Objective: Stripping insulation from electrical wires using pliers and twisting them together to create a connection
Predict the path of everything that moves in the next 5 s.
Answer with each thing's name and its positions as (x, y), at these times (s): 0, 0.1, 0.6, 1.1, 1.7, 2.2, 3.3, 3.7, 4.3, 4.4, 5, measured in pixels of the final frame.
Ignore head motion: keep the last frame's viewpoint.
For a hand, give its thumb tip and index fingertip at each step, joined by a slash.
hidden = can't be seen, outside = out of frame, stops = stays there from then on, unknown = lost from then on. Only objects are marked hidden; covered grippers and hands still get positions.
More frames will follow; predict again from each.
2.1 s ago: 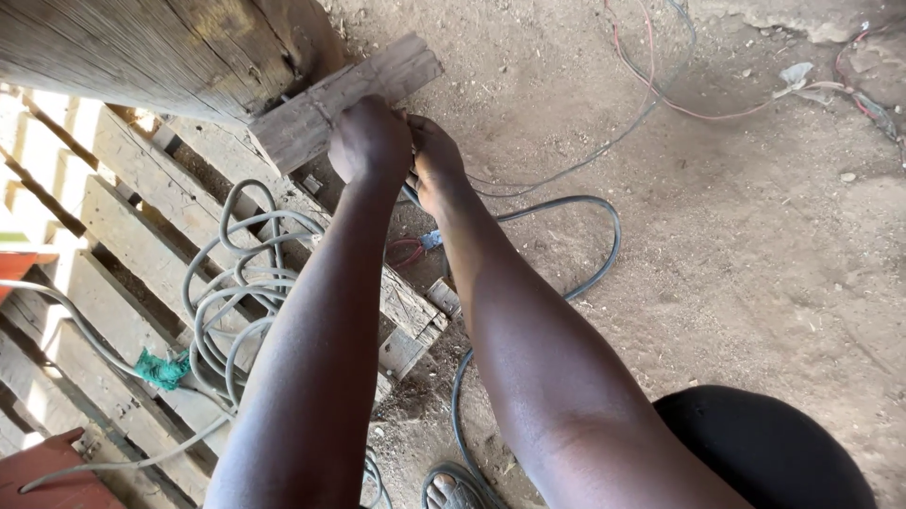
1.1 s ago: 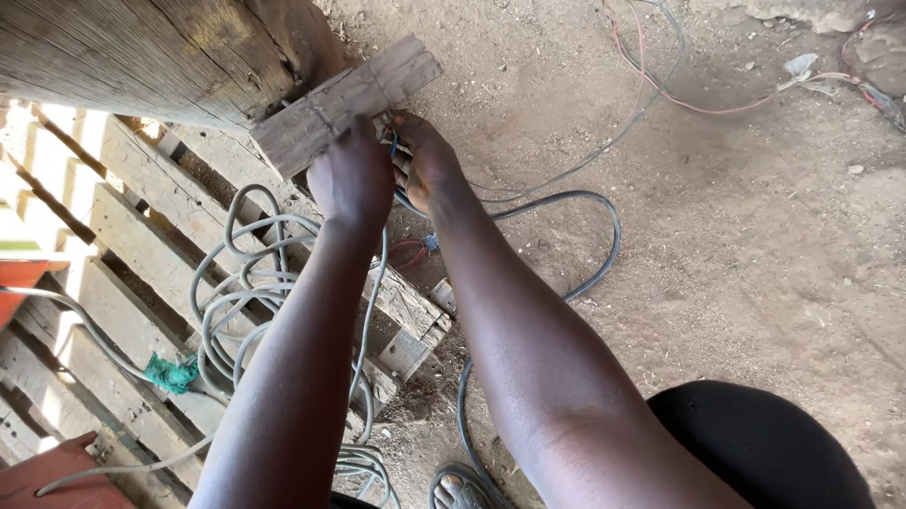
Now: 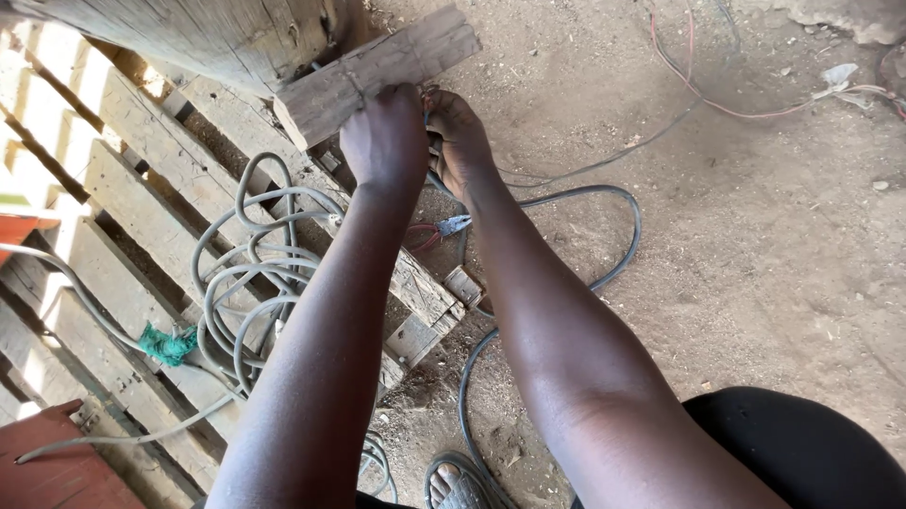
coiled grey cable: (255, 280) (254, 281) (256, 278) (254, 282) (257, 281) (258, 283) (261, 296) (264, 291) (265, 290) (266, 291) (279, 314)
left hand: (399, 107)/(405, 116) (395, 111)/(404, 120) (396, 118)/(406, 126) (404, 120)/(405, 124) (399, 122)/(403, 129) (402, 120)/(403, 122) (402, 115)/(407, 118) (405, 124)/(405, 127) (411, 141)/(405, 123) (404, 139)/(401, 126) (364, 152)/(355, 144)
right hand: (420, 120)/(429, 107) (428, 122)/(424, 113) (420, 120)/(421, 132) (425, 103)/(448, 111) (419, 128)/(422, 125) (416, 118)/(422, 116) (418, 94)/(422, 95) (418, 98)/(420, 93) (408, 93)/(434, 84) (402, 86)/(432, 77) (434, 104)/(438, 75)

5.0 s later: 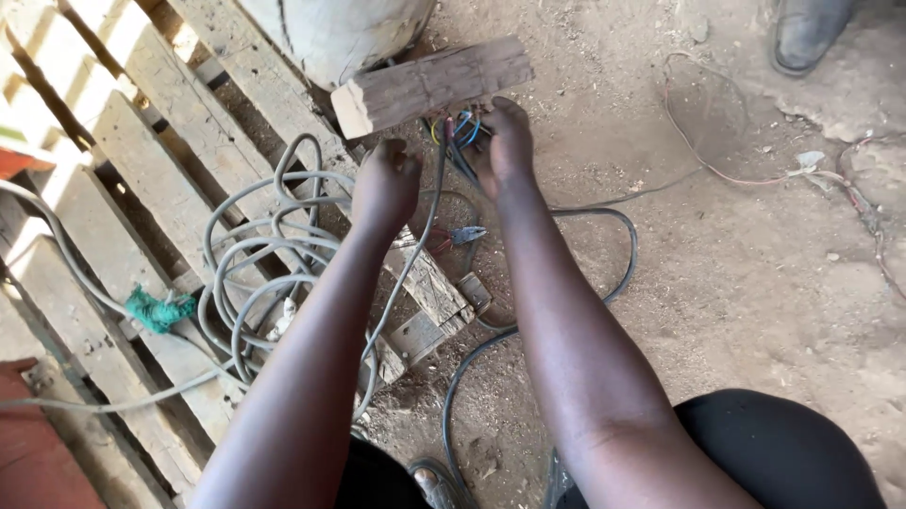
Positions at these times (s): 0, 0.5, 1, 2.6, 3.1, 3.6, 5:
left hand: (418, 154)/(405, 146) (431, 131)/(435, 136) (429, 130)/(435, 141) outside outside outside outside
right hand: (485, 123)/(491, 98) (471, 102)/(498, 98) (471, 103)/(485, 94) outside outside unknown

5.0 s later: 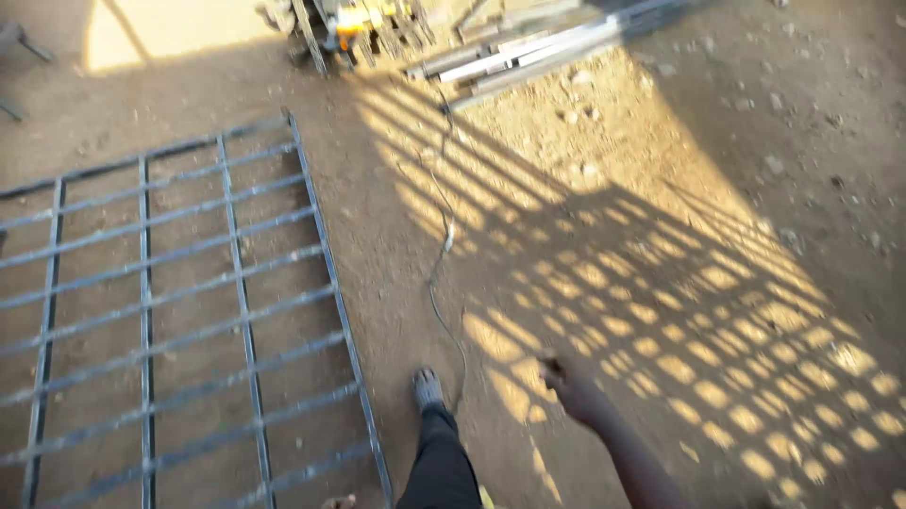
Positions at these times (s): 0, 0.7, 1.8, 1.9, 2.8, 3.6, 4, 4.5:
yellow angle grinder: (379, 10) (379, 10) (379, 10) (379, 10) (379, 10) outside outside outside
orange and silver angle grinder: (353, 21) (353, 21) (353, 21) (353, 21) (353, 21) (361, 14) outside outside
left hand: (354, 485)/(353, 500) (317, 259)/(320, 266) outside outside outside outside outside outside
right hand: (541, 371)/(537, 358) (509, 232)/(509, 237) (392, 30)/(392, 37) (390, 33)/(389, 37) outside (338, 21)/(343, 34) (344, 2)/(345, 6) outside

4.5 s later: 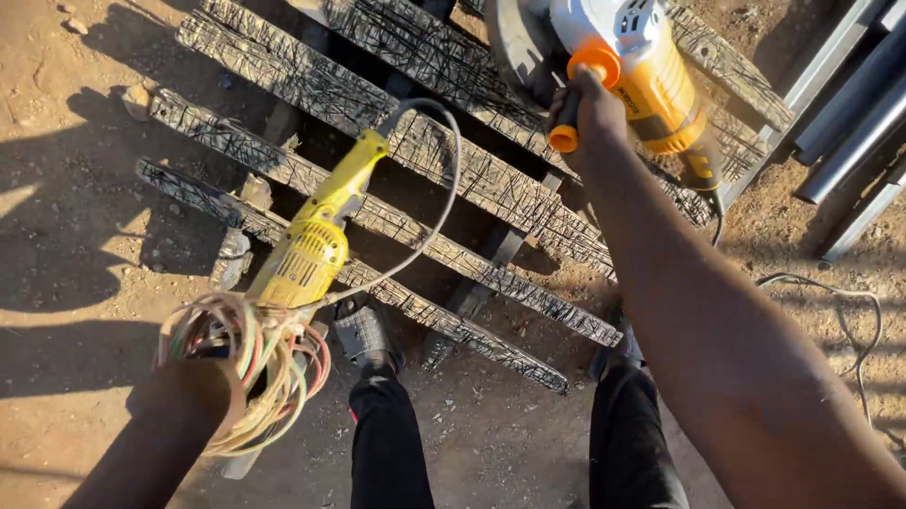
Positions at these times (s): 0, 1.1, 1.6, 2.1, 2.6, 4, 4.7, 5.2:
yellow angle grinder: (309, 254) (522, 243) (507, 253) (507, 253) (507, 253) hidden hidden hidden
orange and silver angle grinder: (648, 78) (647, 112) (647, 112) (647, 112) (647, 112) (647, 112) hidden hidden
orange and beige twin wire: (255, 368) (429, 198) (406, 197) (453, 209) outside hidden hidden outside
left hand: (214, 399)/(188, 377) (446, 210)/(429, 203) (369, 178)/(301, 180) (446, 232)/(407, 215) outside/(724, 434) unknown
right hand: (579, 64)/(574, 81) (450, 225)/(445, 223) (433, 219)/(438, 198) (495, 243)/(495, 219) outside unknown

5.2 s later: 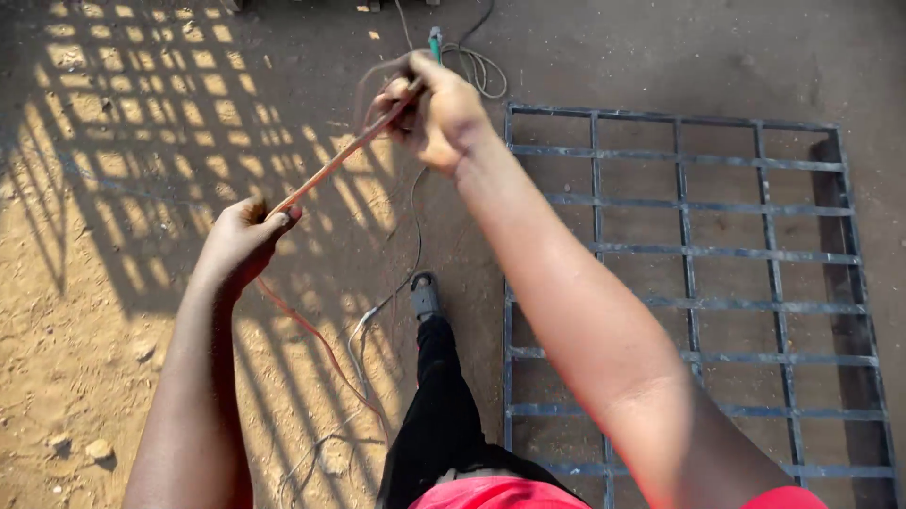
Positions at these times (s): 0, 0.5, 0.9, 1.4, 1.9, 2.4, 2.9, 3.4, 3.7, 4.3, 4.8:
orange and beige twin wire: (290, 304) outside outside outside outside outside outside outside outside outside outside
left hand: (298, 211)/(257, 230) outside outside outside outside outside outside outside outside outside outside
right hand: (414, 53)/(404, 78) outside outside outside outside outside outside outside outside outside outside

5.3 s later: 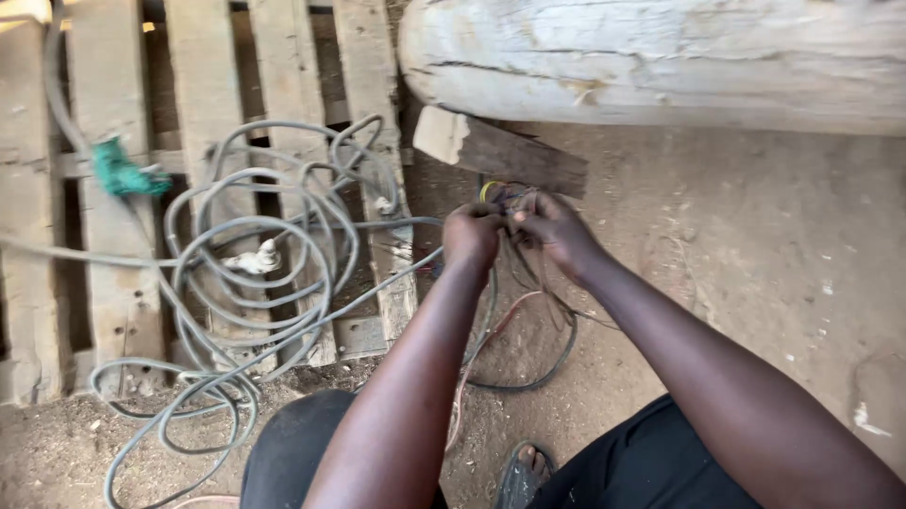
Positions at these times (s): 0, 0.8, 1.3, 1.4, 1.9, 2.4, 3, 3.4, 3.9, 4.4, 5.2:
orange and beige twin wire: (493, 332) (514, 309) (515, 310) (514, 310) (519, 309) (525, 310) (526, 311) (525, 308) (525, 308) (523, 311) (520, 316)
left hand: (502, 220)/(501, 212) (498, 196)/(504, 198) (504, 203)/(502, 207) (505, 203)/(502, 208) (503, 193)/(501, 203) (511, 188)/(503, 204) (495, 207)/(493, 203) (510, 198)/(506, 193) (505, 195)/(506, 191) stops
right hand: (517, 214)/(518, 212) (512, 194)/(514, 189) (517, 194)/(514, 190) (515, 196)/(512, 191) (514, 199)/(516, 197) (516, 200)/(514, 193) (516, 194)/(517, 190) (519, 191)/(520, 191) (522, 197)/(524, 195) (524, 199)/(525, 194) (519, 185)/(526, 196)

